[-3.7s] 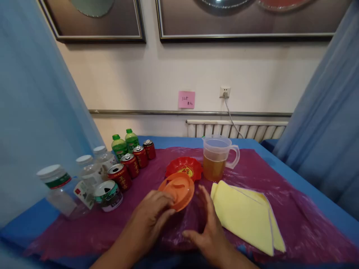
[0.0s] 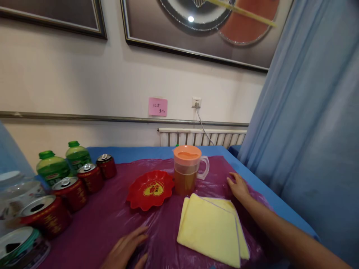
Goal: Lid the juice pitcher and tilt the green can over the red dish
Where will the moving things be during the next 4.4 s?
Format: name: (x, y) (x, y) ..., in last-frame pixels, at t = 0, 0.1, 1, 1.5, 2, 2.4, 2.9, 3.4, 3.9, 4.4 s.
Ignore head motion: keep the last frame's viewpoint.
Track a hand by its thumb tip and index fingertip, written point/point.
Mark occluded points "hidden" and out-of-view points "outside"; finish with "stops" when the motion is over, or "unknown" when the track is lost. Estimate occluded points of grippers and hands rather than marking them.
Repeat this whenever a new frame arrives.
orange pitcher lid: (187, 153) (187, 153) (192, 146) (194, 142) (201, 145) (199, 145) (192, 142) (191, 142) (190, 149) (190, 149)
clear plastic juice pitcher: (186, 174) (186, 174) (193, 163) (197, 158) (201, 157) (198, 157) (193, 155) (190, 155) (187, 166) (187, 166)
right hand: (227, 178)/(227, 174) (225, 178)/(224, 174) (220, 173)/(220, 167) (218, 166)/(217, 162) (216, 165)/(215, 160) (227, 152)/(225, 152) (267, 211)/(262, 203) (278, 216)/(273, 210) (292, 224)/(297, 220) (208, 237)/(201, 234)

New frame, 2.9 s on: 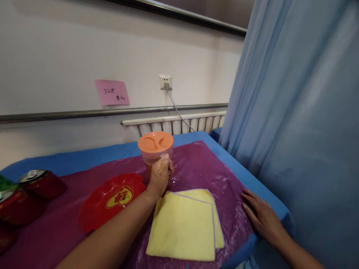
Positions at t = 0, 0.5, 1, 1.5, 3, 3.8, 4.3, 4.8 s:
orange pitcher lid: (155, 142) (154, 142) (154, 152) stops
clear plastic juice pitcher: (155, 161) (153, 160) (151, 177) stops
left hand: (170, 155)/(170, 170) (168, 150)/(172, 163) (153, 257)/(160, 235) outside unknown
right hand: (244, 204)/(239, 194) (254, 206)/(250, 199) (266, 210)/(271, 202) (179, 255)/(172, 251) unknown

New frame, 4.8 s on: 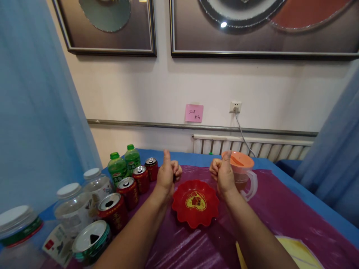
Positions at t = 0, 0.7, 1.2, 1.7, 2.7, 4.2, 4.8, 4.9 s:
green can: (93, 243) (93, 243) (93, 243) (93, 243) (123, 244) (198, 192) (196, 193) (195, 193)
left hand: (166, 148)/(173, 173) (201, 172)/(191, 186) (261, 240)/(254, 222) (123, 236)/(115, 216) (135, 246)/(102, 219) (199, 203)/(195, 184) stops
right hand: (231, 152)/(219, 172) (191, 170)/(189, 189) unknown

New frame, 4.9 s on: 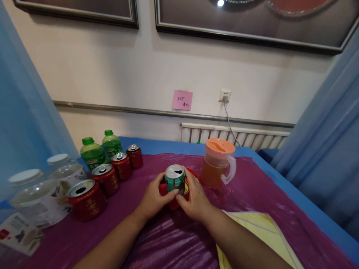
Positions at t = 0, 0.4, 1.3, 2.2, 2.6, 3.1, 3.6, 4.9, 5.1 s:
orange pitcher lid: (220, 146) (220, 146) (217, 134) (206, 157) (205, 161) (202, 164) (201, 165) (199, 168) (199, 169)
clear plastic juice pitcher: (215, 167) (215, 167) (215, 157) (216, 181) (215, 184) (215, 186) (215, 187) stops
green can: (175, 180) (170, 177) (171, 181) (174, 185) stops
left hand: (177, 189)/(174, 174) (176, 185)/(169, 169) (177, 189)/(172, 173) (180, 197)/(174, 175) (181, 198)/(176, 176) stops
right hand: (177, 195)/(182, 168) (223, 164)/(231, 153) (238, 136)/(238, 150) (223, 146)/(228, 155) (221, 148)/(228, 158) (217, 151)/(225, 160) (215, 152)/(223, 161) (212, 156)/(221, 163) (212, 156)/(221, 162)

